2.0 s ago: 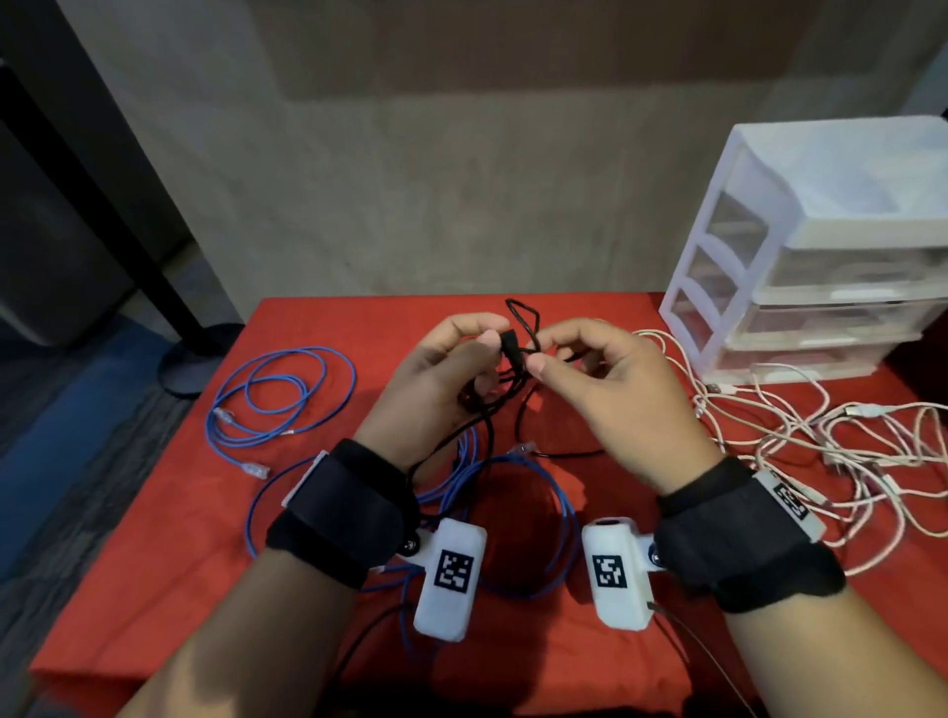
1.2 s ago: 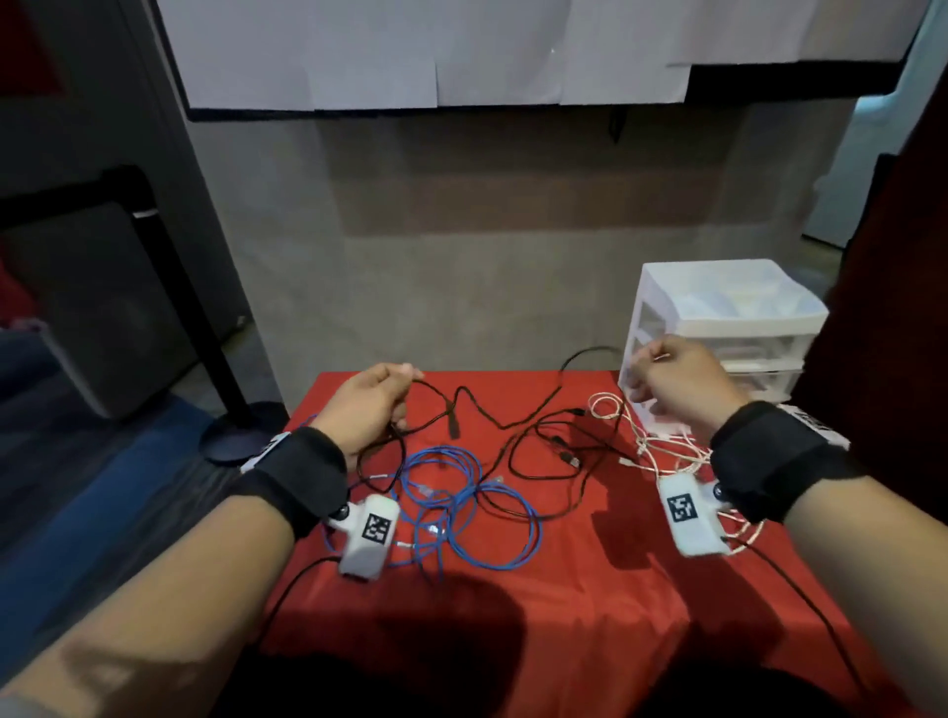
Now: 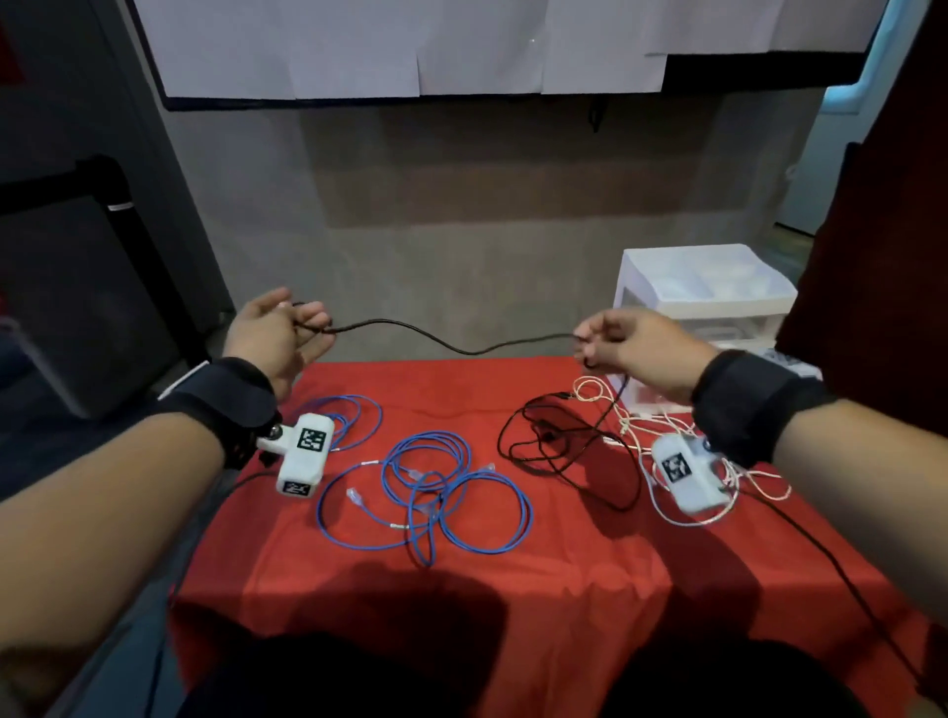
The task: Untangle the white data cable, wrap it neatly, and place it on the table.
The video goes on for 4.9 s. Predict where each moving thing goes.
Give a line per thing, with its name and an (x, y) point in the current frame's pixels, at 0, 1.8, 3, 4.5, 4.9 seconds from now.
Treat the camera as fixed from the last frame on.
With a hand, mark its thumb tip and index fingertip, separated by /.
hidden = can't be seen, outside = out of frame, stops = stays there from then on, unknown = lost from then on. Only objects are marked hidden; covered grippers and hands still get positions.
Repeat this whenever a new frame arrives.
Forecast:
black cable: (496, 349) (521, 293) (536, 413) stops
coiled blue network cable: (427, 465) (427, 465) (427, 465) (461, 452) (480, 443)
loose blue network cable: (467, 514) (467, 514) (458, 509) (475, 250) (439, 306)
left hand: (292, 312)/(288, 292) (504, 175)/(522, 191) (376, 548)/(401, 522) (446, 268)/(460, 253) (493, 468)/(450, 429)
right hand: (592, 354)/(583, 341) (585, 119)/(578, 140) (494, 559)/(491, 545) (414, 350)/(406, 365) (448, 302)/(438, 324)

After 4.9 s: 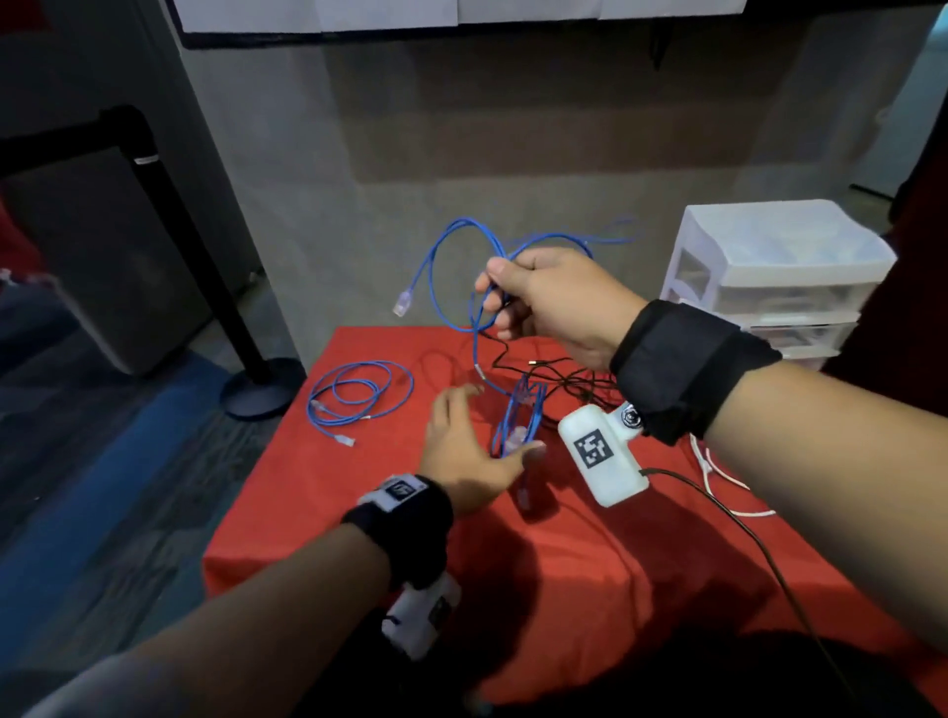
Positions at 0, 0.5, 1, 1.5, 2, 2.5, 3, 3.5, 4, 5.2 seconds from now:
black cable: (570, 380) (570, 380) (570, 380) (570, 380) (570, 380) (570, 380) (570, 380) (570, 380) (570, 380) (551, 337)
coiled blue network cable: (520, 419) (388, 411) (312, 287) (371, 305) (433, 439) (433, 439) (433, 439) (412, 402) (413, 385) (418, 391)
loose blue network cable: (489, 266) (696, 188) (467, 312) (424, 442) (372, 435) (372, 435) (372, 435) (414, 406) (425, 391) (375, 416)
small blue network cable coil: (357, 394) (357, 394) (357, 394) (357, 394) (357, 394) (350, 390) (342, 360) (402, 390) (406, 376) (419, 385)
left hand: (535, 447)/(488, 402) (408, 391)/(405, 414) (326, 282)/(317, 300) (371, 297)/(374, 312) (411, 375)/(379, 381) (345, 425)/(343, 413) (335, 382)/(324, 385) (402, 424)/(397, 419) (409, 422)/(415, 387) (489, 326)/(484, 327)
right hand: (493, 263)/(481, 288) (637, 158)/(635, 194) (483, 388)/(493, 386) (463, 471)/(454, 455) (489, 452)/(484, 443) (466, 497)/(456, 460) (423, 478)/(442, 466) (459, 470)/(471, 459) (649, 405)/(658, 413) (627, 433)/(638, 426)

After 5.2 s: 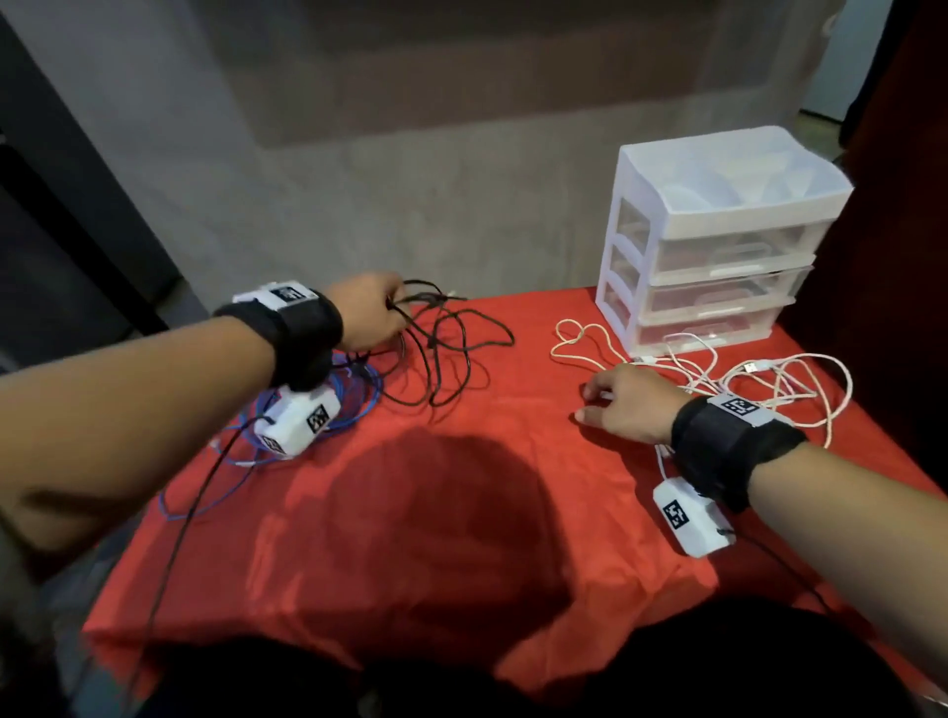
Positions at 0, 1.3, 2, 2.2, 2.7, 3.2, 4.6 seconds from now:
black cable: (437, 338) (429, 430) (561, 393) stops
coiled blue network cable: (326, 400) (326, 400) (533, 409) (544, 418) stops
tangle of white cables: (726, 385) (665, 414) (530, 420) (522, 437) stops
white data cable: (741, 382) (673, 409) (533, 397) (517, 407) (502, 368) (501, 263) (450, 246)
left hand: (404, 312)/(397, 314) (415, 410)/(391, 414) (452, 430)/(462, 414) (402, 438)/(401, 427) (505, 371)/(513, 375) (458, 330)/(465, 345) (362, 263)/(379, 271)
right hand: (573, 416)/(585, 405) (661, 460)/(652, 422) (539, 489)/(528, 424) (560, 450)/(537, 390) (516, 371)/(513, 382) (555, 220)/(546, 225) (533, 251)/(538, 265)

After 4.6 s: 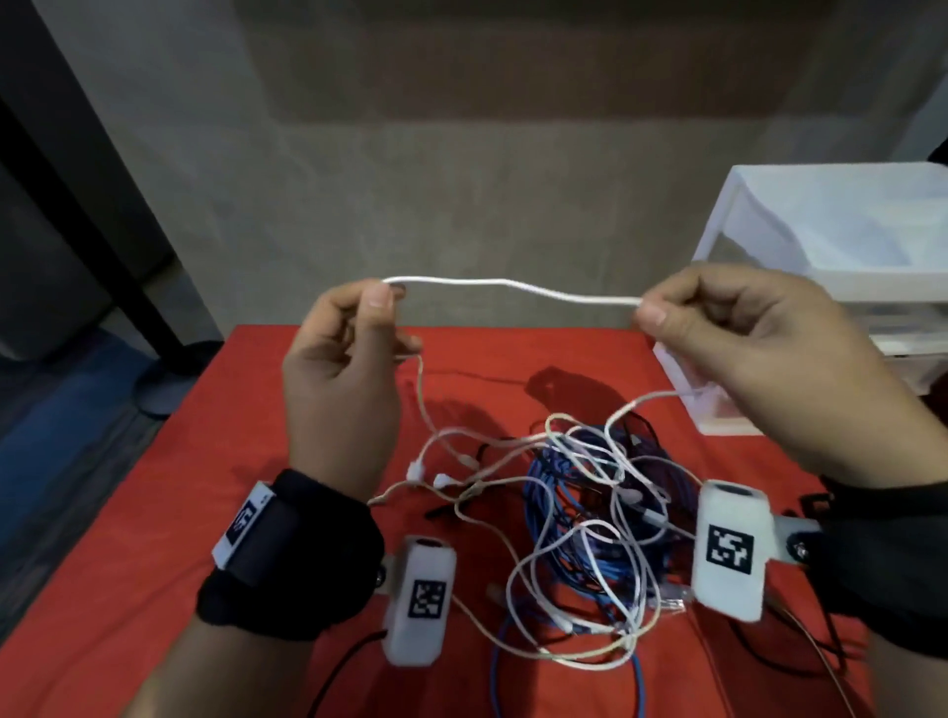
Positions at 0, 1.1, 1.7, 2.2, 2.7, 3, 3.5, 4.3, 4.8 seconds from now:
white data cable: (515, 286) (579, 323) (541, 319) (612, 291) (493, 285) (523, 267) (584, 280) (487, 389) (582, 311)
left hand: (379, 291)/(403, 305) (459, 360)/(480, 387) (415, 316)/(500, 335) (524, 355)/(547, 368) (312, 236)/(369, 275) (391, 264)/(433, 288) (430, 332)/(426, 372) (389, 279)/(405, 329) (475, 351)/(477, 405)
right hand: (639, 308)/(639, 326) (698, 278)/(674, 303) (637, 315)/(612, 322) (665, 267)/(630, 281) (635, 325)/(615, 349) (594, 358)/(565, 377) (815, 195)/(769, 231) (639, 336)/(628, 209) (707, 260)/(667, 281)

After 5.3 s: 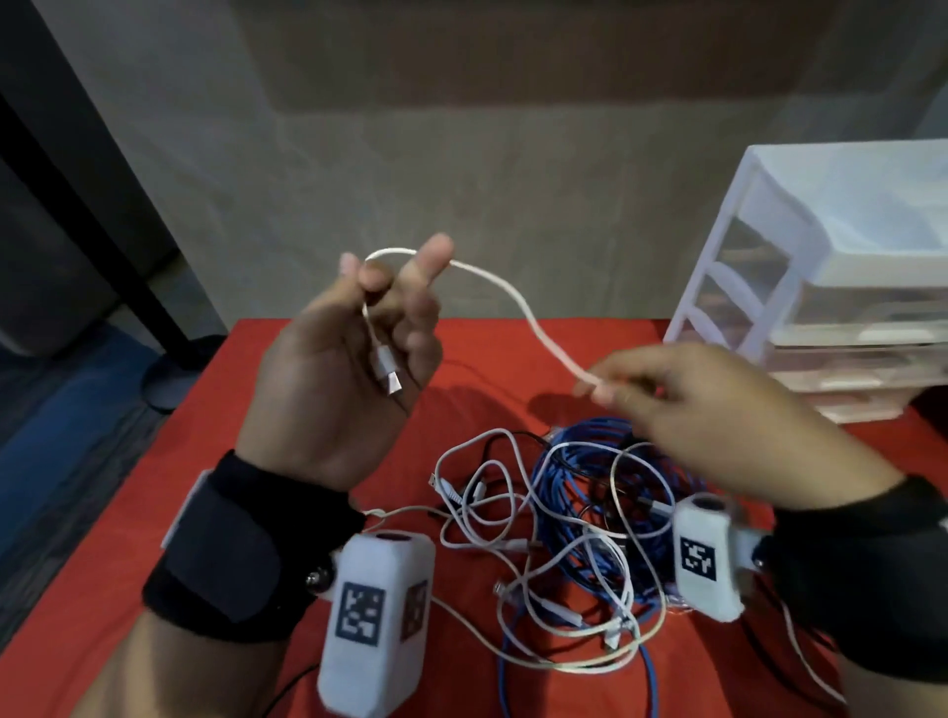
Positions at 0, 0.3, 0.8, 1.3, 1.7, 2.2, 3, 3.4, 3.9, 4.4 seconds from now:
white data cable: (496, 281) (475, 387) (544, 381) (556, 377) (556, 379) (537, 408) (439, 355) (580, 365) (419, 307) (545, 357)
left hand: (371, 257)/(381, 287) (451, 312)/(476, 355) (506, 393)/(576, 380) (544, 377)/(539, 386) (523, 387)/(527, 349) (526, 344)/(533, 393) (386, 279)/(418, 294) (557, 367)/(595, 410) (370, 274)/(388, 283) (522, 344)/(534, 395)
right hand: (592, 388)/(575, 397) (504, 448)/(499, 461) (581, 348)/(568, 360) (559, 328)/(565, 351) (570, 333)/(570, 348) (558, 325)/(554, 352) (505, 448)/(533, 478) (609, 329)/(601, 352) (524, 401)/(529, 436) (546, 354)/(546, 376)

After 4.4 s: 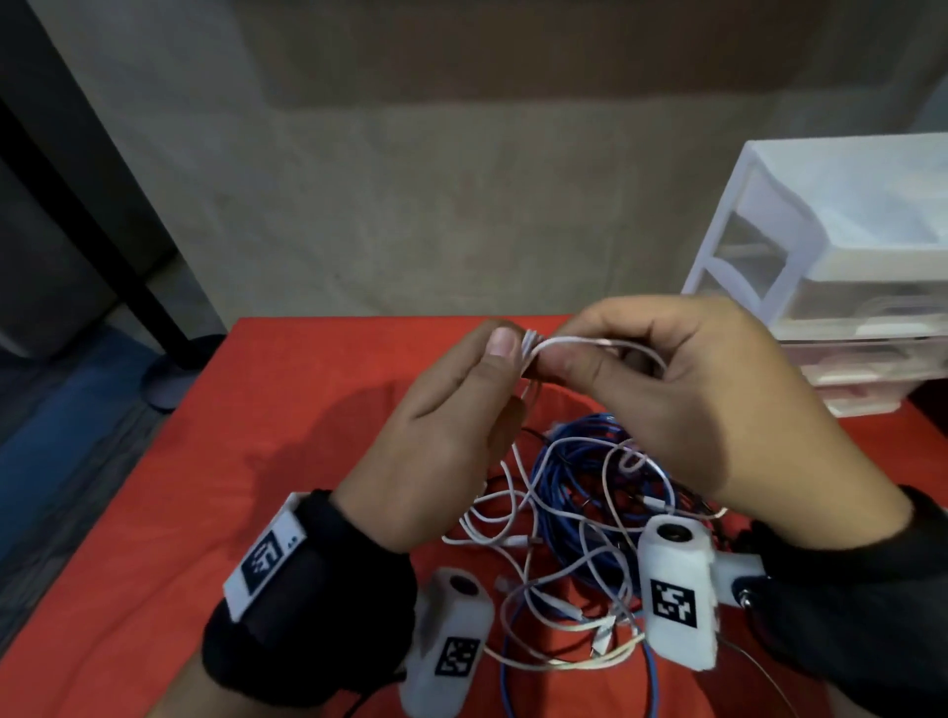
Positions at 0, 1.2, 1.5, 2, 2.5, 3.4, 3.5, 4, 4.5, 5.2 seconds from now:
white data cable: (545, 352) (484, 321) (509, 338) (522, 357) (392, 293) (469, 307) (465, 305) (447, 310) (480, 338) (489, 358)
left hand: (522, 339)/(534, 390) (436, 283)/(453, 311) (470, 299)/(488, 336) (489, 320)/(519, 361) (335, 253)/(368, 279) (423, 276)/(446, 290) (417, 273)/(441, 287) (396, 291)/(431, 312) (459, 314)/(481, 370) (451, 301)/(485, 352)
right hand: (547, 349)/(546, 371) (644, 265)/(614, 258) (670, 249)/(642, 241) (559, 315)/(507, 351) (563, 378)/(553, 372) (611, 307)/(616, 297) (611, 311)/(616, 301) (465, 408)/(466, 423) (452, 397)/(469, 386) (620, 283)/(638, 291)

